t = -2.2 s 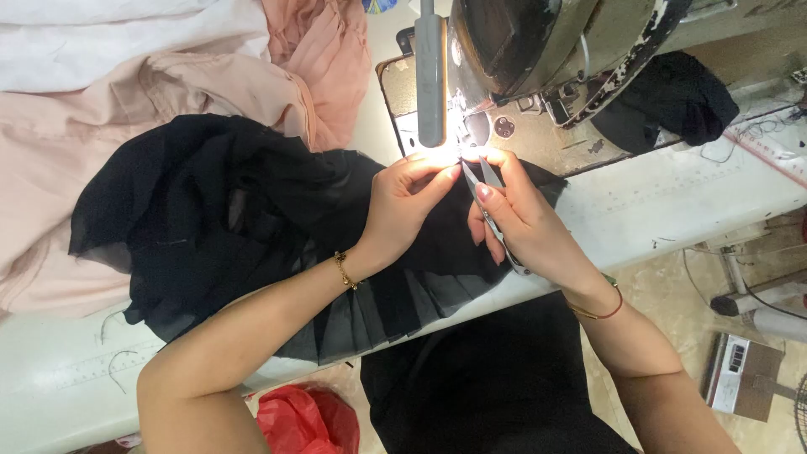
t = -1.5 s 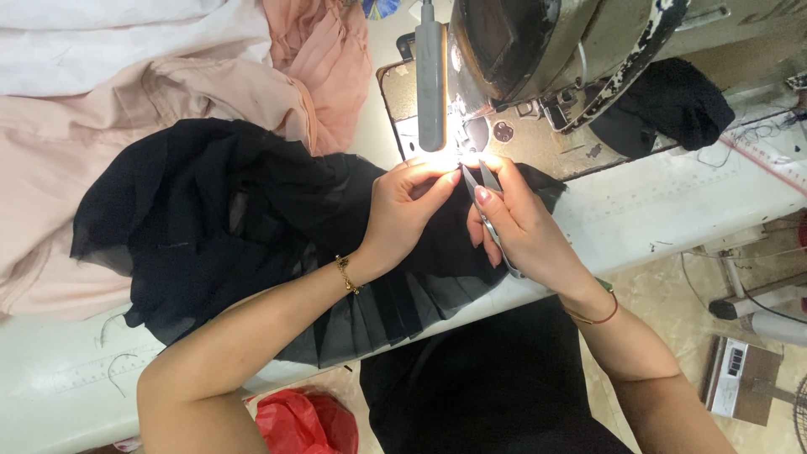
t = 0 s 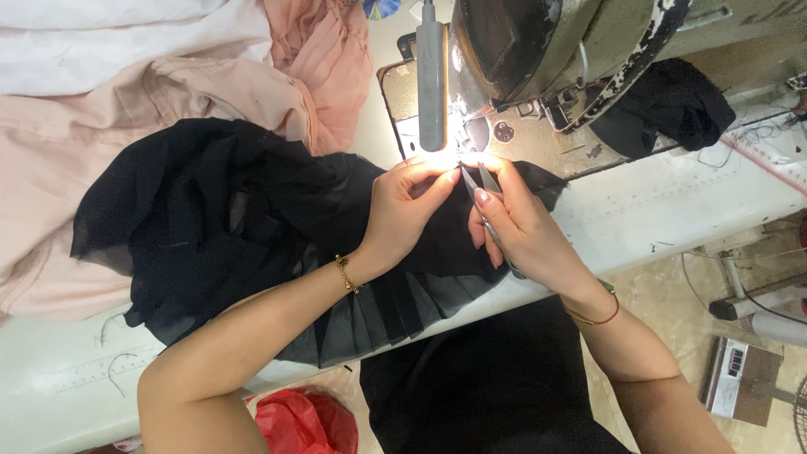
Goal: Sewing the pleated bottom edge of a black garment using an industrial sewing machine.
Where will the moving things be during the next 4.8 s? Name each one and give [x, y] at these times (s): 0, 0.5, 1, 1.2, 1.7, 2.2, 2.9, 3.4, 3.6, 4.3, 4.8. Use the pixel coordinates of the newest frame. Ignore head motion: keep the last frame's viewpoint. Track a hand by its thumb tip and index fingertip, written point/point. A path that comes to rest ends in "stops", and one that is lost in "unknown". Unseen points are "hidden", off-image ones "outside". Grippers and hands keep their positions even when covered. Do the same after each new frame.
metal thread snips: [492, 221] [492, 220] [508, 213] [512, 207] [502, 198] [504, 193] [505, 193] [507, 192] [506, 192] [523, 171] [570, 164]
right hand: [479, 192]/[469, 174] [483, 189]/[469, 180] [498, 184]/[485, 160] [500, 192]/[504, 178] [476, 194]/[491, 185] [477, 189]/[493, 182] [476, 191]/[490, 181] [476, 191]/[491, 181] [476, 191]/[493, 184] [495, 171]/[513, 170] [529, 168]/[547, 127]

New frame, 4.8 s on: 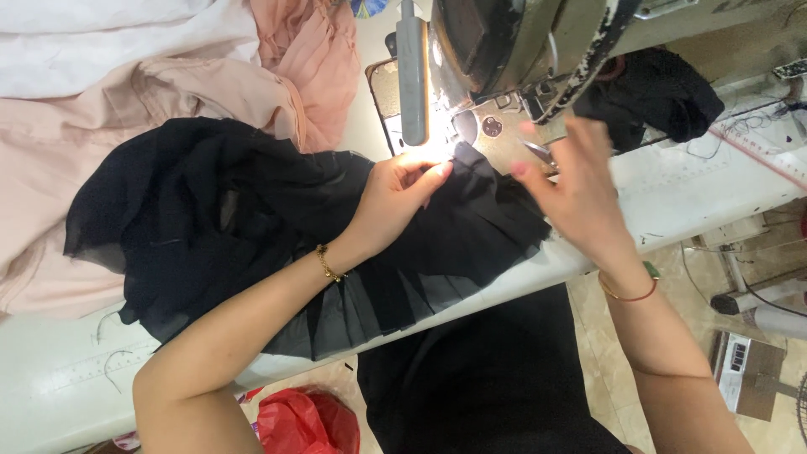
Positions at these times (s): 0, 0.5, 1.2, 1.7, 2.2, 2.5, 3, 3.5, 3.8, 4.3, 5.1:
black pleated garment: [275, 222] [273, 229] [283, 239] [265, 243] stops
metal thread snips: [550, 160] [579, 176] stops
left hand: [446, 171]/[451, 174] [430, 164]/[420, 175] [459, 196]/[445, 185] [481, 288]/[457, 212] [471, 282]/[451, 213] [471, 280]/[451, 212] [471, 281]/[454, 214] stops
right hand: [513, 166]/[528, 124] [493, 188]/[498, 163] [492, 295]/[489, 276] [494, 192]/[485, 187] [452, 190]/[462, 177] [457, 186]/[466, 172] [501, 146]/[490, 121] [466, 190]/[468, 186] [452, 190]/[464, 180] [481, 160]/[493, 146] [455, 188]/[466, 180]

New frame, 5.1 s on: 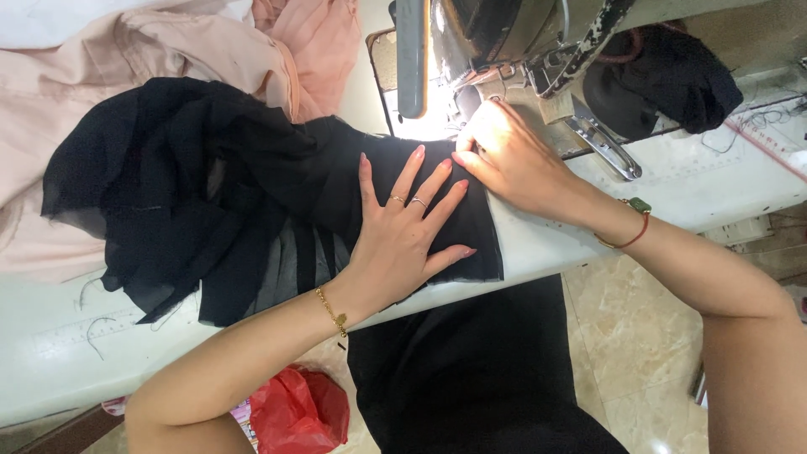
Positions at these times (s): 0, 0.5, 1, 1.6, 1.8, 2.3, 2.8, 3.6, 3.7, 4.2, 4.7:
black pleated garment: [261, 198] [262, 198] [258, 195] [244, 197] stops
left hand: [470, 254]/[461, 185] [470, 253]/[462, 185] [454, 266]/[451, 201] [431, 267]/[419, 191] [434, 269]/[419, 193] [437, 259]/[424, 187] [429, 198]/[423, 158] [415, 173]/[408, 168] stops
right hand: [459, 159]/[471, 153] [468, 154]/[478, 151] [428, 168]/[408, 123] [460, 98]/[457, 87] [451, 115]/[458, 114] [487, 118]/[478, 92] [452, 156]/[461, 137] [450, 165]/[450, 153] [449, 173]/[442, 154] [445, 174]/[439, 163] [458, 160]/[464, 153]

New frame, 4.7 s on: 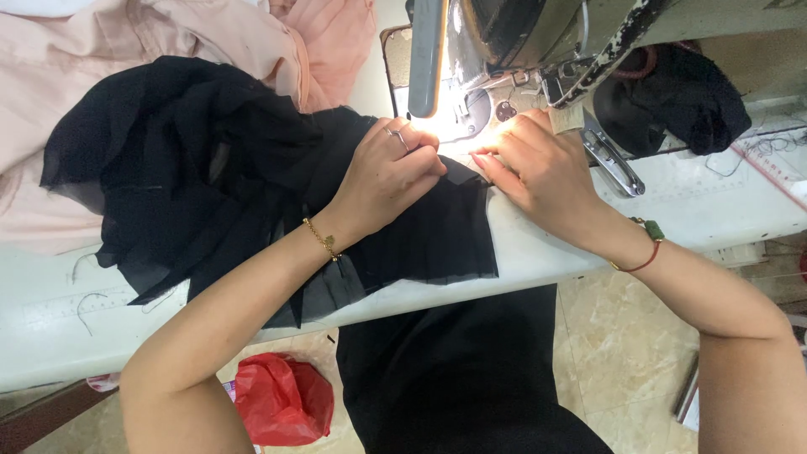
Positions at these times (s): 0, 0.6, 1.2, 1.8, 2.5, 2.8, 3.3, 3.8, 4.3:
left hand: [441, 171]/[426, 168] [448, 146]/[447, 119] [466, 241]/[453, 162] [466, 239]/[454, 166] stops
right hand: [480, 162]/[486, 155] [533, 162]/[554, 162] [493, 165]/[464, 147] [464, 140]/[476, 123] [463, 136]/[476, 124] [466, 138]/[477, 122] [477, 141]/[474, 126] [478, 141]/[467, 130] [480, 130]/[480, 129]

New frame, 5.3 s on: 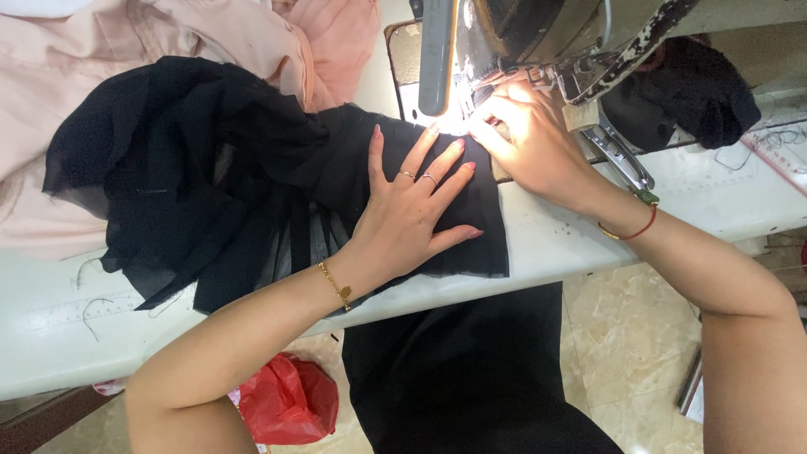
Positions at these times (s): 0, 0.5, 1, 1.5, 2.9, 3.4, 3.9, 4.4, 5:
left hand: [477, 234]/[469, 169] [478, 236]/[469, 169] [478, 234]/[471, 168] [479, 233]/[470, 165] [484, 222]/[473, 150] [486, 217]/[474, 147] [486, 214]/[473, 147] [484, 214]/[471, 146] [481, 212]/[467, 143]
right hand: [475, 130]/[481, 124] [475, 135]/[480, 123] [480, 119]/[486, 116] [480, 131]/[485, 123] [504, 103]/[499, 90] [520, 135]/[483, 123] [535, 129]/[488, 110] [512, 137]/[488, 114] [512, 129]/[487, 104]

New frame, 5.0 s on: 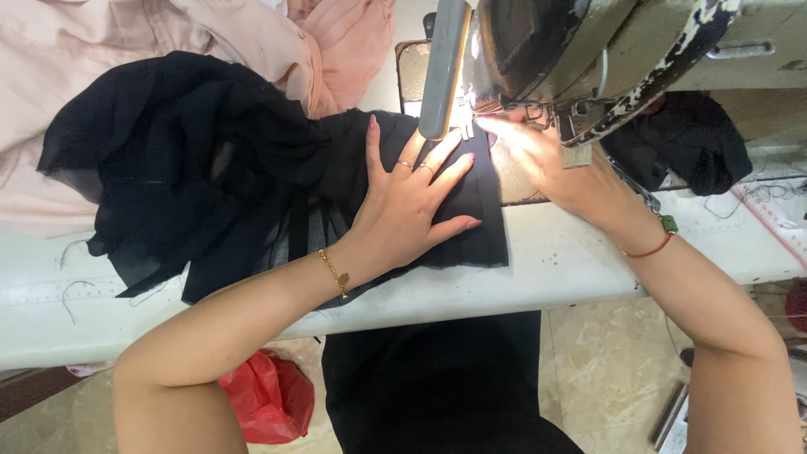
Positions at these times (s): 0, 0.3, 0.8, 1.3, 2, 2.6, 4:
left hand: [475, 224]/[468, 157] [475, 226]/[467, 159] [474, 226]/[466, 157] [476, 225]/[470, 156] [471, 225]/[462, 157] [472, 226]/[466, 155] [468, 283]/[463, 222]
right hand: [512, 148]/[489, 121] [494, 122]/[484, 113] [501, 125]/[498, 116] [503, 124]/[495, 110] [790, 194]/[796, 209] [790, 179]/[802, 167] [505, 276]/[498, 221]

